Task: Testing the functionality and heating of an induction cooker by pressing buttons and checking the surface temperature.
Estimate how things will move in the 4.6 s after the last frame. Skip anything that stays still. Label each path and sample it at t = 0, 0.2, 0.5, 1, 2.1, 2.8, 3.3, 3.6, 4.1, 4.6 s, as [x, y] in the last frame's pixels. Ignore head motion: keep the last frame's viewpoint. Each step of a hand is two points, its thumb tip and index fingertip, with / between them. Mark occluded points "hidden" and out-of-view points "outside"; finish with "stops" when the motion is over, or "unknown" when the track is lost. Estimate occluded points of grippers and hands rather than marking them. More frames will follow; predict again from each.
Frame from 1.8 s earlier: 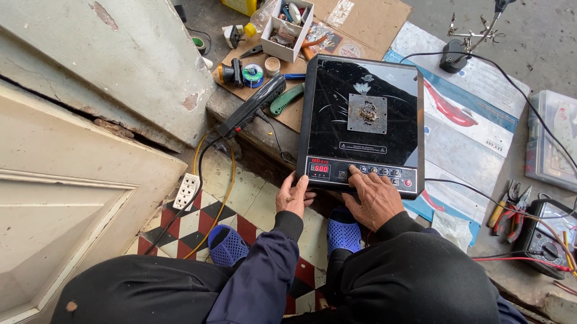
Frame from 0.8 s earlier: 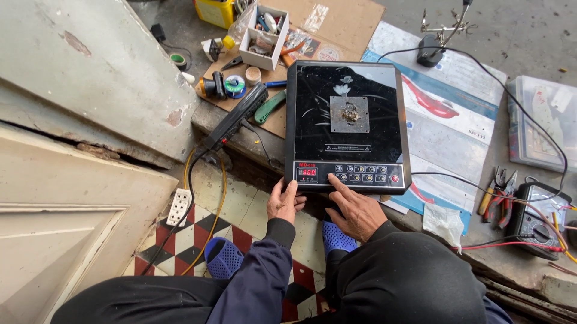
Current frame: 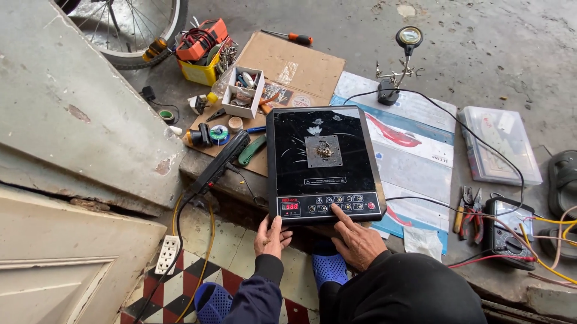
right hand: [333, 239]/[340, 234] [343, 239]/[350, 234] [353, 237]/[362, 231] [357, 231]/[362, 226] [313, 157]/[326, 132] [311, 158]/[324, 135] [311, 158]/[323, 137] [312, 160]/[318, 139] stops

